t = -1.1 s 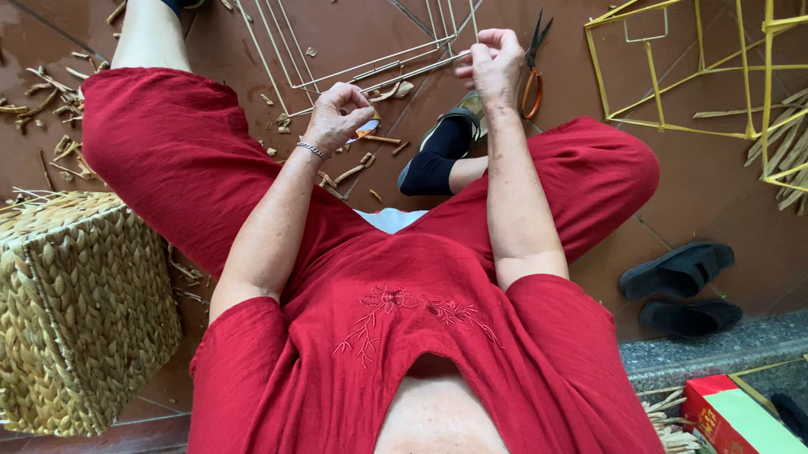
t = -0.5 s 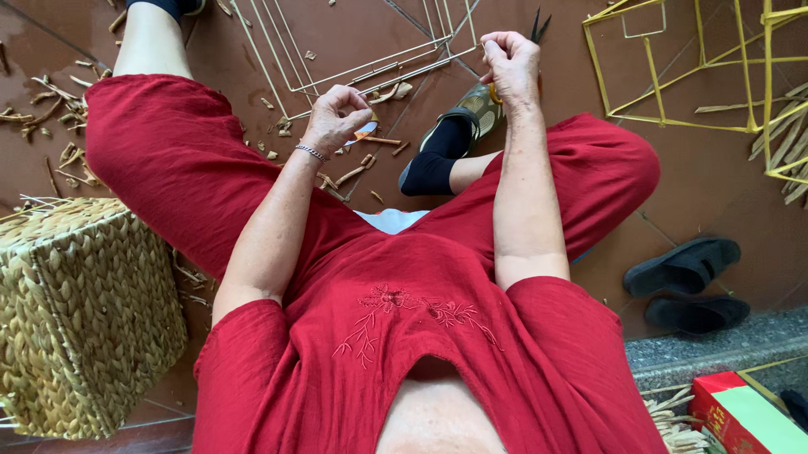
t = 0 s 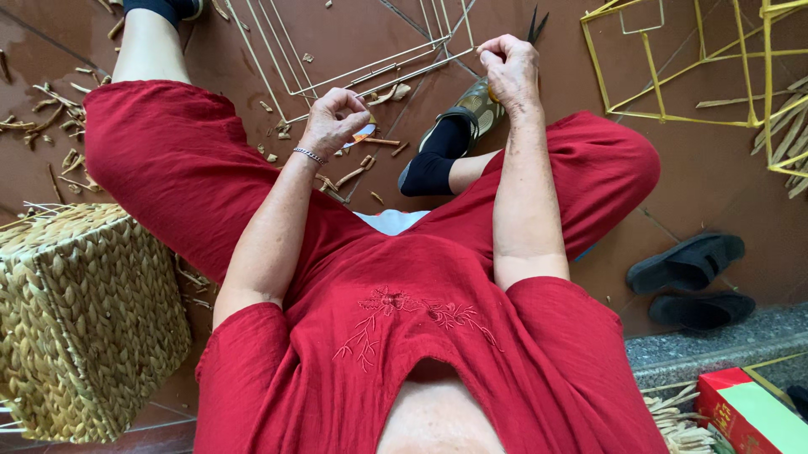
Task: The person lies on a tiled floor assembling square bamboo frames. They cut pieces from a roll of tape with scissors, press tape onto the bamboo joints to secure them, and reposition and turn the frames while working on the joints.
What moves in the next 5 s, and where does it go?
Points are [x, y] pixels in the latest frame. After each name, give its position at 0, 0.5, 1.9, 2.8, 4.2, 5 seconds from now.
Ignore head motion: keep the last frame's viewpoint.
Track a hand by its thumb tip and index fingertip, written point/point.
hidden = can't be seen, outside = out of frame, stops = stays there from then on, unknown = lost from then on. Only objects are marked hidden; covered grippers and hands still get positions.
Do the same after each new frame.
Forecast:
roll of yellow tape: [359, 130] [358, 131] [356, 133] [358, 136] [378, 44] [389, 42]
left hand: [377, 109]/[369, 107] [374, 109]/[367, 108] [377, 114]/[369, 112] [377, 113]/[371, 112] [432, 71]/[439, 69] [424, 93]/[438, 71]
right hand: [480, 43]/[478, 40] [483, 30]/[479, 36] outside/[466, 1] [466, 5]/[466, 3] [456, 32]/[457, 28] [469, 19]/[468, 14]

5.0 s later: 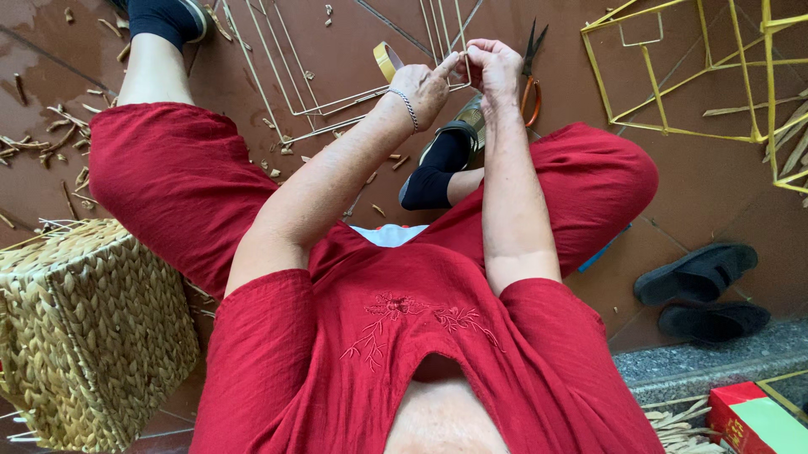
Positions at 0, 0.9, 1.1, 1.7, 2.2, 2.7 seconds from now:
strip of yellow tape: hidden [490, 107] [489, 106] [510, 80] [465, 86] [493, 98]
right hand: [466, 36]/[465, 31] [462, 40]/[458, 42] [456, 59]/[458, 47] [462, 56]/[469, 46] [463, 61]/[462, 55] [507, 38]/[500, 24]

